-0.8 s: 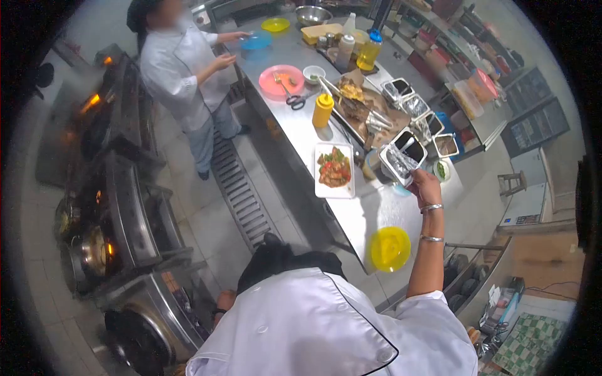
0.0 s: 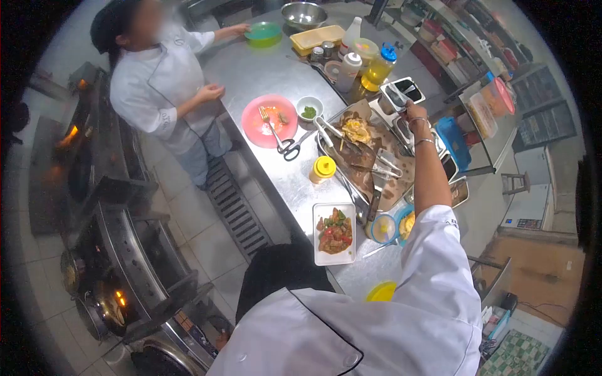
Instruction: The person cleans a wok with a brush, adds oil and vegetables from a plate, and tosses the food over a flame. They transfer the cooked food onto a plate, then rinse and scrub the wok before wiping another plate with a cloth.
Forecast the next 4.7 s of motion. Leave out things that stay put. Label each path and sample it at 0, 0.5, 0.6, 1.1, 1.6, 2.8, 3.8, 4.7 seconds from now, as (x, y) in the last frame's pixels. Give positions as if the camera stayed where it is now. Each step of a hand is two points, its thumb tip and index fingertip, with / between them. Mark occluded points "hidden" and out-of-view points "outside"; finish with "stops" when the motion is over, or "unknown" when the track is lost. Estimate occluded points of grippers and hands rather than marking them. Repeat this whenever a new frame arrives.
rectangular metal condiment container: (399, 98) (404, 111) (408, 117) (412, 125) stops
white rectangular plate of stir-fry: (334, 234) (334, 234) (334, 234) (334, 234) (322, 235) (267, 67) stops
round yellow plastic plate: (383, 295) (383, 295) (383, 295) (383, 295) (385, 300) (373, 283) (314, 258) (176, 171)
brown cloth: hidden hidden hidden (298, 263) (294, 262) (249, 91) (175, 224) (126, 239)
left hand: (224, 324)/(226, 331) (218, 315)/(213, 314) (214, 300)/(212, 303) (306, 251)/(300, 251) (301, 249)/(293, 248) (257, 76)/(257, 76) (163, 215)/(176, 209) (119, 237)/(120, 233)
right hand: (406, 98)/(404, 106) (396, 100)/(399, 108) (397, 105)/(400, 109) (369, 209)/(369, 216) (379, 315)/(377, 314) (320, 305)/(318, 303) (312, 277)/(310, 277) (176, 179)/(179, 184)

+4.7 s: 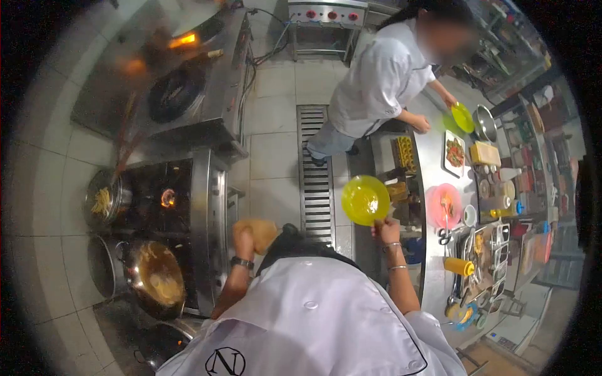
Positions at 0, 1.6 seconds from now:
round yellow plastic plate: (366, 200) (267, 8)
brown cloth: (261, 234) (262, 17)
left hand: (249, 226)/(251, 220) (257, 12)/(258, 15)
right hand: (377, 216)/(376, 221) (333, 68)/(336, 70)

